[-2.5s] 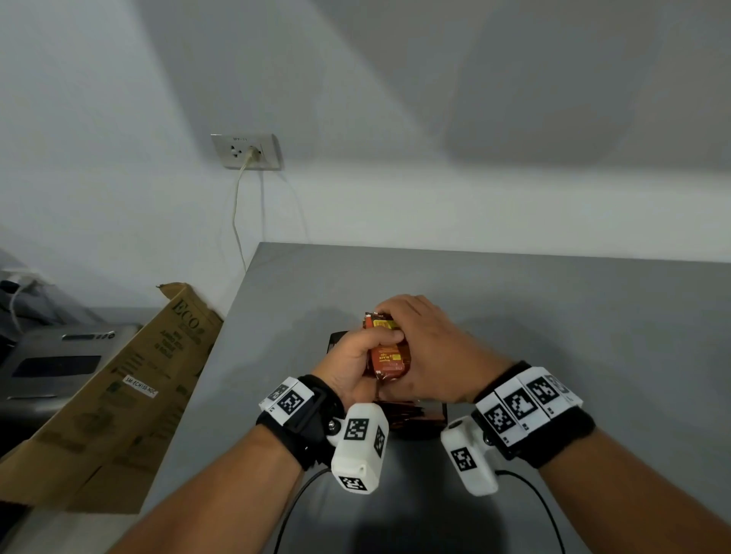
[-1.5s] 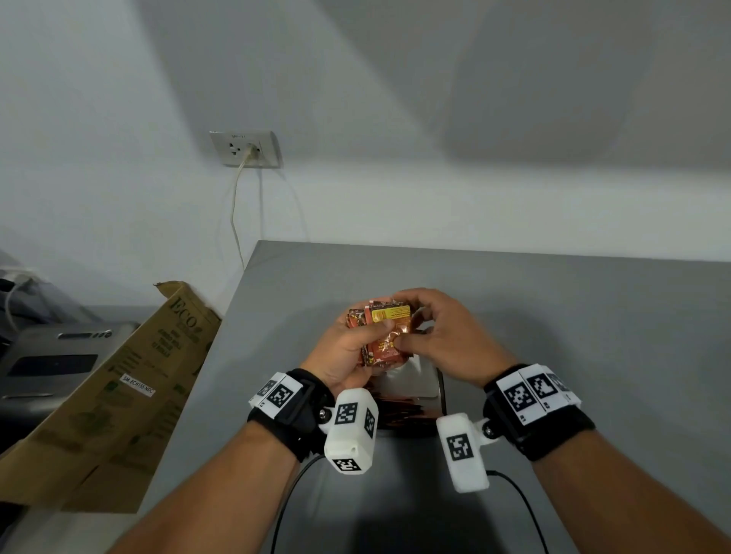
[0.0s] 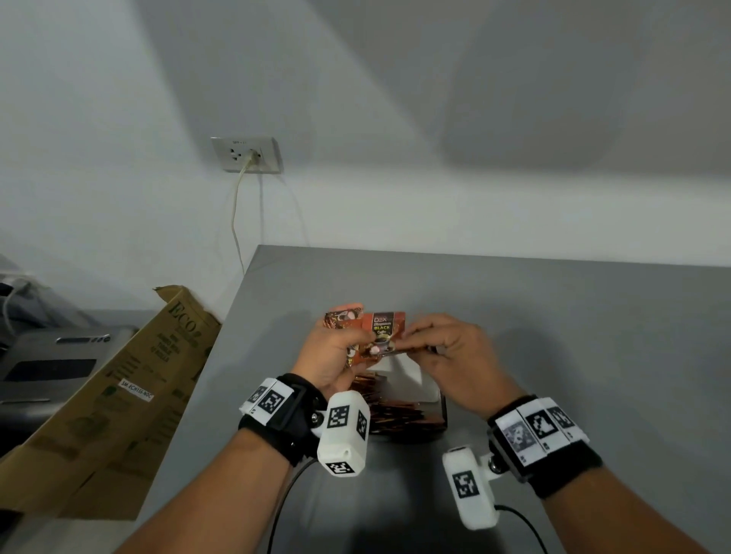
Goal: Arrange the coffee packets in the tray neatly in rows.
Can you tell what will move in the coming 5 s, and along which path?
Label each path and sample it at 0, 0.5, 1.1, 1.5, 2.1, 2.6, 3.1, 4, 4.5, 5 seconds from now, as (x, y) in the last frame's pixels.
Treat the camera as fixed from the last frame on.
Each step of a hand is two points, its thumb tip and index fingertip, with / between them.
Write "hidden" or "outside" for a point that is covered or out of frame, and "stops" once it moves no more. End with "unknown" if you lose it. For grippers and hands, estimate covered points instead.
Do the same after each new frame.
bunch of orange coffee packets: (365, 334) (367, 332) (381, 329) (385, 332) (384, 337) (386, 327) (370, 334) (387, 320) (382, 337) (385, 325)
left hand: (374, 338)/(367, 308) (374, 330)/(380, 307) (383, 343)/(381, 306) (376, 333)/(382, 304) (384, 341)/(377, 312) (382, 348)/(377, 311) (369, 332)/(373, 308) (379, 340)/(363, 308) (375, 336)/(371, 305) (373, 340)/(367, 315)
right hand: (407, 350)/(392, 344) (418, 326)/(419, 307) (416, 314)/(413, 300) (407, 327)/(398, 315) (406, 338)/(401, 323) (424, 310)/(419, 297) (424, 316)/(417, 303) (424, 316)/(421, 303) (405, 335)/(399, 324) (418, 311)/(414, 298)

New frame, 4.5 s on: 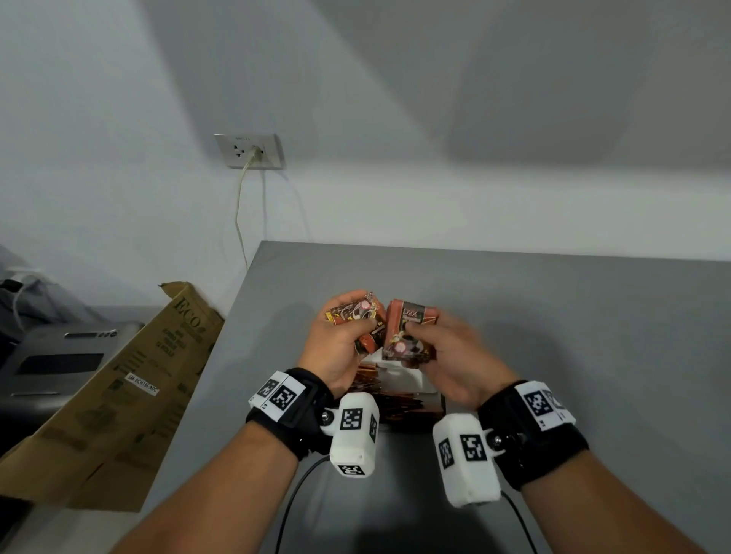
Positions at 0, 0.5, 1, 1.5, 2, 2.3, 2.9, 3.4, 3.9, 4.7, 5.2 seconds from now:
bunch of orange coffee packets: (382, 328) (385, 315) (387, 325) (413, 309) (431, 314) (429, 313) (384, 324) (384, 340) (381, 344) (378, 339) (337, 330)
left hand: (375, 327)/(371, 296) (373, 330)/(367, 306) (367, 319)/(364, 296) (370, 320)/(360, 313) (363, 332)/(365, 298) (369, 326)/(363, 311) (361, 291)/(407, 308) (404, 339)/(406, 322) (402, 341)/(391, 291) (393, 349)/(390, 299) (359, 324)/(345, 299)
right hand: (404, 325)/(398, 315) (417, 302)/(414, 289) (407, 319)/(396, 309) (421, 301)/(417, 289) (439, 310)/(427, 301) (433, 316)/(428, 297) (391, 328)/(387, 303) (383, 378)/(365, 296) (376, 384)/(360, 316) (396, 321)/(389, 300) (428, 301)/(420, 302)

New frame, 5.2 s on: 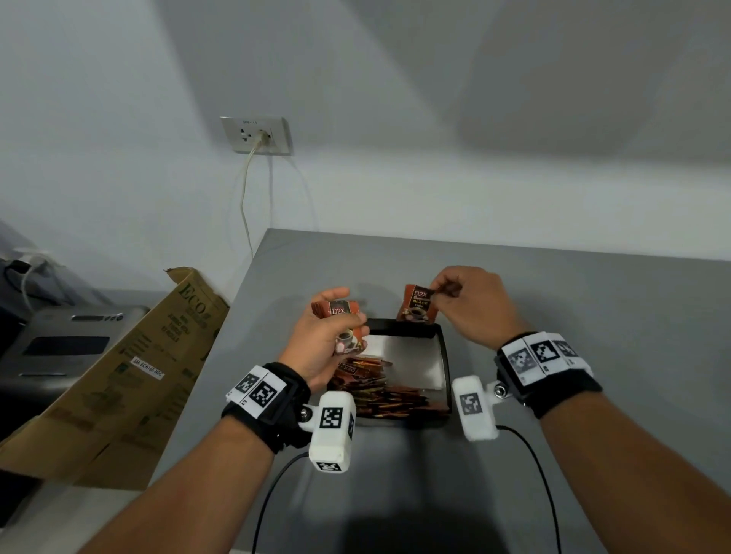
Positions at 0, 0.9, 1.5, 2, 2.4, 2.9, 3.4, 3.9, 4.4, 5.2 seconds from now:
bunch of orange coffee packets: (343, 323) (342, 323) (325, 305) (314, 316) (316, 316) (329, 326) (302, 307) (289, 316) (299, 314) (309, 306)
orange and black coffee packet: (417, 304) (419, 328) hidden hidden hidden hidden (410, 331) stops
orange and black coffee packet: hidden hidden hidden hidden hidden hidden (345, 310) (348, 327) stops
left hand: (366, 319)/(352, 292) (352, 331)/(348, 300) (357, 319)/(337, 287) (337, 327)/(325, 303) (338, 328)/(328, 305) (338, 332)/(334, 305) (331, 315)/(313, 292) (308, 323)/(302, 305) (316, 323)/(312, 305) (336, 310)/(321, 291)
right hand: (437, 296)/(429, 297) (437, 320)/(431, 311) (396, 304)/(388, 306) (400, 318)/(390, 320) (401, 317)/(391, 319) (395, 309)/(388, 296) (361, 299)/(353, 299) (361, 313)/(353, 316) (361, 317)/(357, 319) (363, 298)/(353, 296)

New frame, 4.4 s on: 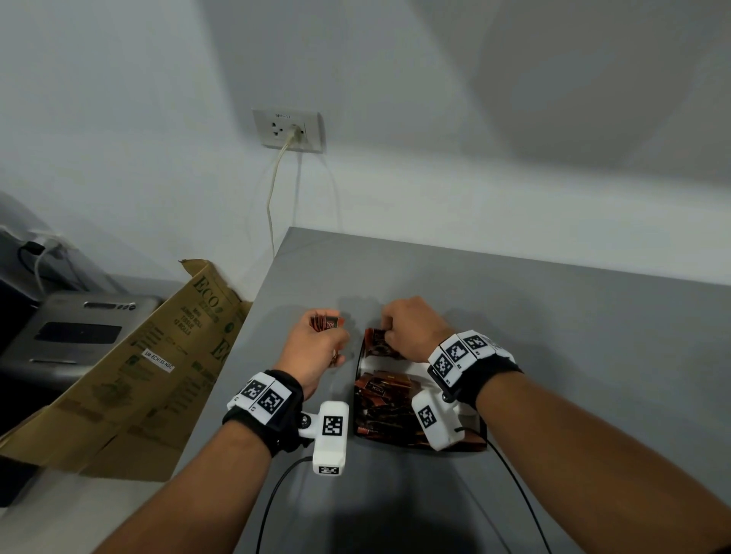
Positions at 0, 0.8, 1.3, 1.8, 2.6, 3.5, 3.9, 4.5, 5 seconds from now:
bunch of orange coffee packets: (327, 327) (340, 320) (328, 332) (348, 329) (344, 332) (366, 328) (364, 334) (416, 340) (374, 336)
orange and black coffee packet: hidden (380, 323) (377, 345) (386, 348) stops
left hand: (345, 337)/(341, 318) (368, 326)/(352, 304) (343, 340)/(341, 320) (368, 350)/(359, 313) (363, 342)/(362, 321) (389, 335)/(385, 316) (386, 343)/(384, 327) (442, 360)/(434, 321) (383, 350)/(396, 332)
right hand: (391, 332)/(387, 335) (398, 315)/(388, 313) (400, 331)/(387, 337) (382, 330)/(376, 318) (436, 345)/(429, 345) (480, 346)/(473, 345) (472, 352)/(464, 349) (440, 346)/(438, 334) (471, 355)/(461, 354)

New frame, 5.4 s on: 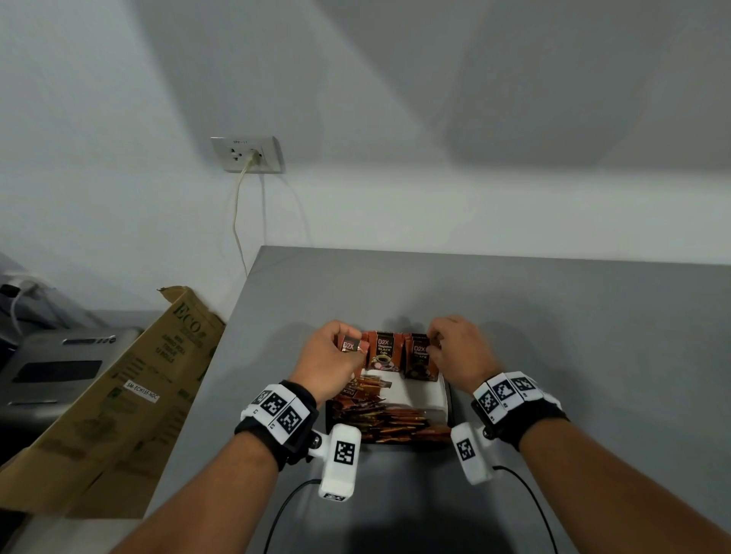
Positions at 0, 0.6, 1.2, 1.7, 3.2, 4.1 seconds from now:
small stack of orange coffee packets: hidden hidden hidden (353, 376) (375, 340) (370, 343)
left hand: (363, 355)/(362, 339) (339, 348)/(338, 332) (336, 364)/(336, 346) (340, 385)/(339, 359) (371, 311)/(391, 320) (396, 329)/(383, 310)
right hand: (431, 347)/(431, 343) (397, 342)/(391, 341) (397, 342)/(386, 340) (364, 387)/(361, 376) (389, 326)/(367, 319) (373, 344)/(377, 320)

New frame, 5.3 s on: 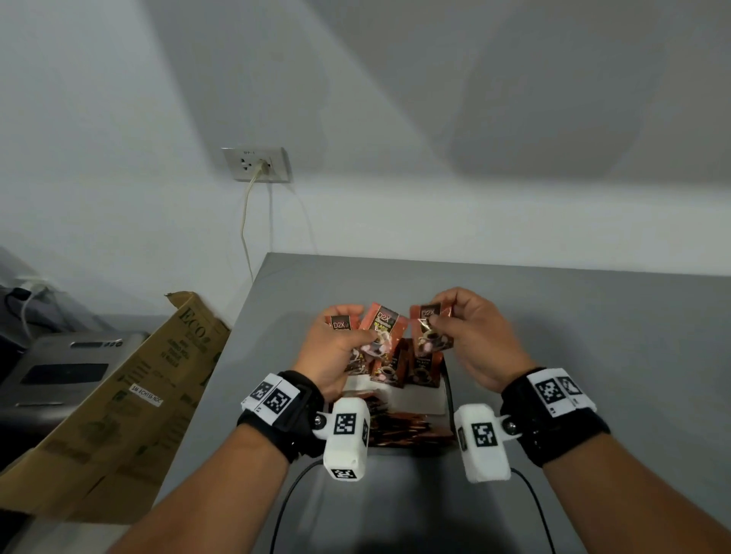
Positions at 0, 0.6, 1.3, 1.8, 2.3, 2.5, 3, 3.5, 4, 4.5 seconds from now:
small stack of orange coffee packets: (377, 331) (389, 340) (394, 332) (378, 352) (377, 354) (365, 341) (297, 336) (304, 350) (331, 343) (318, 335)
orange and black coffee packet: hidden hidden hidden hidden hidden hidden (365, 334) (348, 358) stops
left hand: (374, 342)/(364, 314) (379, 339)/(381, 316) (386, 337)/(385, 333) (388, 334)/(407, 329) (389, 350)/(393, 312) (384, 341)/(380, 300) (312, 328)/(300, 307) (315, 345)/(310, 328) (350, 362)/(341, 324) (339, 343)/(331, 320)
right hand: (431, 322)/(427, 312) (407, 325)/(405, 317) (405, 334)/(405, 306) (383, 330)/(367, 304) (368, 393)/(350, 325) (366, 340)/(365, 295) (385, 325)/(373, 329) (371, 348)/(361, 351) (355, 336)/(350, 327) (406, 345)/(399, 343)

